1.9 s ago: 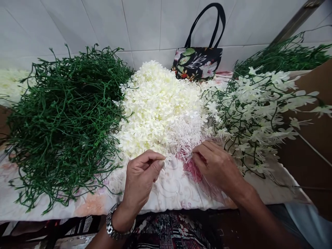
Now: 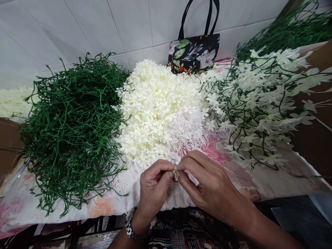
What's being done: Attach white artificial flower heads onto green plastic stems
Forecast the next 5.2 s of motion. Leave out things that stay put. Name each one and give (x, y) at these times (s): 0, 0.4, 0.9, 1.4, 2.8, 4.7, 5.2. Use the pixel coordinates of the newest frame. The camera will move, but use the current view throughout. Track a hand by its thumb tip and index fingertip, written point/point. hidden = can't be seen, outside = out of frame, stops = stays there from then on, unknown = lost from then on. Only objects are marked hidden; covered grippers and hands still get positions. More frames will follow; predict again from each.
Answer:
white flower head: (175, 172) (169, 169) (167, 169) (168, 166) (169, 168) hidden (168, 164)
left hand: (174, 169)/(178, 172) (170, 168)/(166, 165) (165, 167)/(166, 162) (167, 165)/(169, 160) (165, 166)/(166, 168) (102, 174)/(113, 172) (141, 191)/(141, 183)
right hand: (183, 170)/(181, 177) (179, 173)/(174, 177) (178, 170)/(172, 174) (178, 171)/(174, 176) (174, 172)/(171, 165) unknown

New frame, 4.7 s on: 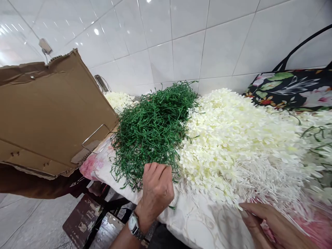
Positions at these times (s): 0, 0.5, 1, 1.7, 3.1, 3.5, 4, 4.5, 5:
white flower head: hidden (240, 204) (240, 204) (240, 205) (257, 222) (257, 224) outside (254, 246) (243, 236)
green forked plastic stem: hidden hidden hidden (177, 182) (207, 216) (216, 221) (233, 232) (240, 241) (236, 234)
left hand: (165, 173)/(174, 176) (193, 211)/(196, 203) (185, 176)/(193, 181) (175, 171)/(177, 174) (197, 203)/(210, 210) (202, 203)/(215, 211) (232, 225)/(245, 240) (236, 235)/outside (231, 230)/outside

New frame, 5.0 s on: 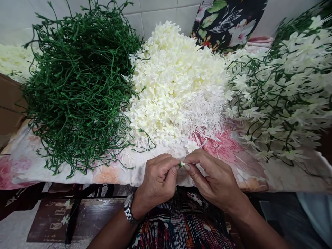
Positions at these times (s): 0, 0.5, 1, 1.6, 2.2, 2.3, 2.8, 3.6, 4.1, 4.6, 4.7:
white flower head: (183, 165) (180, 163) (177, 162) (182, 171) (177, 166) (176, 166) (176, 166) (187, 162) (177, 171) (167, 180) (167, 177)
green forked plastic stem: (179, 165) (177, 165) hidden hidden hidden hidden hidden (183, 162) (174, 169) (174, 188) (175, 185)
left hand: (176, 165)/(182, 174) (175, 164)/(175, 179) (173, 163)/(174, 177) (174, 166)/(182, 175) (169, 166)/(174, 177) (169, 165)/(173, 179) (169, 165)/(173, 178) (178, 160)/(185, 173) (168, 153)/(173, 154) (178, 184)/(184, 191) (179, 183)/(181, 190)
right hand: (188, 164)/(187, 170) (184, 163)/(184, 170) (182, 163)/(180, 169) (190, 170)/(186, 171) (182, 164)/(179, 168) (182, 164)/(178, 168) (180, 164)/(178, 169) (191, 157)/(189, 164) (187, 174)/(184, 178) (186, 194)/(178, 193) (187, 189)/(176, 187)

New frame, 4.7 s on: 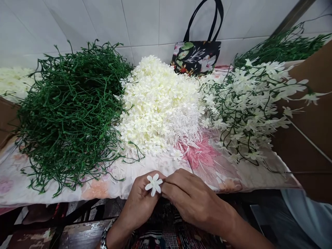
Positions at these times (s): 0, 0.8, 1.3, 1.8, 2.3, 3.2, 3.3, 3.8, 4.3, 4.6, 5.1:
white flower head: (154, 184) (147, 165) (144, 167) (153, 164) (142, 163) (149, 174) (151, 176) (145, 177) (145, 182) (149, 182) (158, 192)
white flower head: (176, 154) (175, 156) (175, 157) (170, 163) (167, 165) (161, 169) (162, 170) (163, 173) (163, 178) (170, 173) (170, 180)
green forked plastic stem: (160, 190) (157, 165) (154, 167) hidden hidden hidden hidden hidden (155, 179) (154, 174) (159, 183)
left hand: (164, 188)/(165, 195) (159, 164)/(156, 168) (158, 170)/(152, 166) (161, 162)/(159, 166) (156, 161)/(147, 163) (158, 169)/(159, 175) (158, 171)/(159, 176) (159, 172)/(159, 174) (158, 177)/(159, 179) (158, 178)/(162, 181) (163, 182)/(172, 190)
right hand: (169, 191)/(161, 192) (181, 153)/(178, 159) (178, 159)/(177, 161) (180, 167)/(173, 167) (175, 172)/(173, 179) (168, 167)/(162, 166) (169, 168)/(162, 166) (167, 174)/(159, 167) (165, 179)/(161, 178) (172, 172)/(171, 176) (173, 177)/(171, 183)

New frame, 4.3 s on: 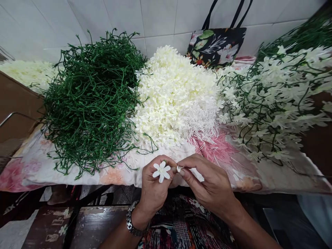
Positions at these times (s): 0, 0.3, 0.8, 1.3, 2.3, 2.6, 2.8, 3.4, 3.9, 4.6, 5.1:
white flower head: (161, 172) (165, 171) (175, 182) (179, 177) (176, 174) (176, 176) (177, 175) (180, 175) (180, 176) (180, 186) (175, 177)
white flower head: (179, 169) (186, 165) (187, 171) (182, 169) (184, 167) (185, 170) (184, 170) (180, 165) (179, 165) (188, 171) (184, 169)
green forked plastic stem: (172, 169) (170, 164) (176, 173) (173, 173) (173, 173) (173, 172) (173, 172) (174, 172) (174, 172) (173, 182) (169, 176)
white plastic stamen: hidden hidden (182, 187) (185, 181) (182, 177) (182, 179) (183, 179) (186, 177) (186, 178) (188, 190) (181, 177)
left hand: (175, 167)/(175, 170) (174, 169)/(178, 172) (180, 173)/(190, 181) (172, 175)/(182, 182) (175, 175)/(177, 183) (178, 174)/(178, 185) (177, 175)/(180, 184) (173, 173)/(172, 181) (171, 174)/(171, 179) (180, 175)/(189, 183) (178, 173)/(184, 180)
right hand: (182, 169)/(178, 168) (189, 164)/(189, 167) (191, 168)/(190, 174) (190, 164)/(187, 171) (187, 172)/(182, 164) (194, 173)/(188, 171) (190, 171)/(186, 175) (187, 167)/(185, 174) (186, 168)/(183, 174) (197, 171)/(189, 175) (191, 169)/(187, 172)

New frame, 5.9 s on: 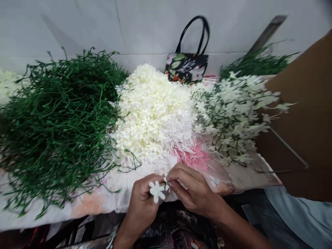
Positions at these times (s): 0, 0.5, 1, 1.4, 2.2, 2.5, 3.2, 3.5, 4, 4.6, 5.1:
white flower head: (166, 182) (282, 87) hidden hidden hidden hidden hidden hidden hidden hidden hidden
green forked plastic stem: (134, 163) (134, 163) (134, 163) (134, 163) (139, 163) (155, 167) (164, 187) (163, 179) (161, 170) (149, 168) (151, 155)
white plastic stamen: hidden hidden hidden hidden hidden hidden hidden hidden (189, 155) (178, 154) (166, 151)
right hand: (172, 182)/(169, 186) (289, 92)/(278, 93) (284, 114)/(272, 106) (182, 153)/(176, 155) (147, 159)/(150, 165) (164, 163)/(170, 170) (170, 180)/(175, 190) (168, 185)/(169, 198) (199, 157)/(195, 163) (186, 157)/(180, 157) (174, 150)/(170, 154)

